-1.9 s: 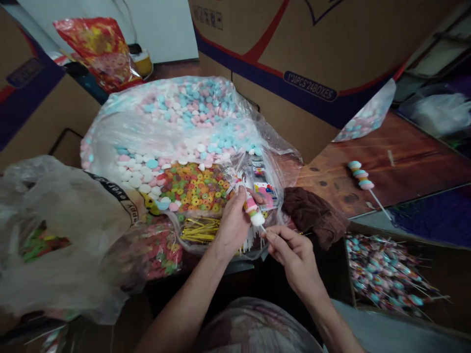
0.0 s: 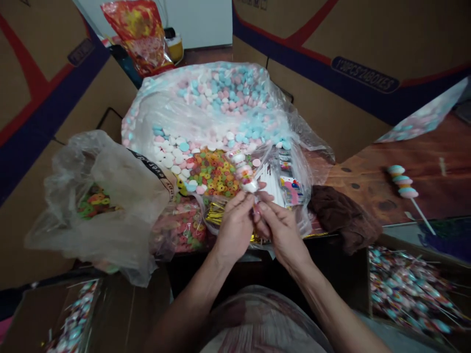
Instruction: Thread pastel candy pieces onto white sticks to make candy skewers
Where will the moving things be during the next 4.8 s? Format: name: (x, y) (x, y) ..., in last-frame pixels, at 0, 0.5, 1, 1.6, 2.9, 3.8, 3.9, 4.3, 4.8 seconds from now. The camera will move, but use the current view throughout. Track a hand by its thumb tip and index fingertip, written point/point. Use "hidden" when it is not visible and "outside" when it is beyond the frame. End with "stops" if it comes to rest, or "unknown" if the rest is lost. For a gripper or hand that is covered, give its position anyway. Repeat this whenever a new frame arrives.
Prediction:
pastel candy skewer: (249, 183) (227, 180) (235, 175) (255, 179) (279, 185) (320, 202) (325, 203) (435, 229) hidden
clear printed candy wrapper: (245, 174) (226, 169) (236, 166) (257, 170) (283, 174) (318, 198) (325, 196) (447, 217) hidden
gold twist tie: hidden hidden (252, 191) (250, 188) (276, 198) (322, 205) (321, 210) (415, 248) hidden
left hand: (259, 193)/(262, 194) (235, 183)/(230, 190) (236, 181)/(232, 183) unknown
right hand: (260, 203)/(259, 222) (252, 209)/(246, 213) (263, 193)/(260, 198) (258, 193)/(256, 196) (284, 199)/(280, 204) (334, 206)/(323, 209) (340, 214)/(328, 215) (419, 253)/(404, 253) (340, 207)/(340, 194)

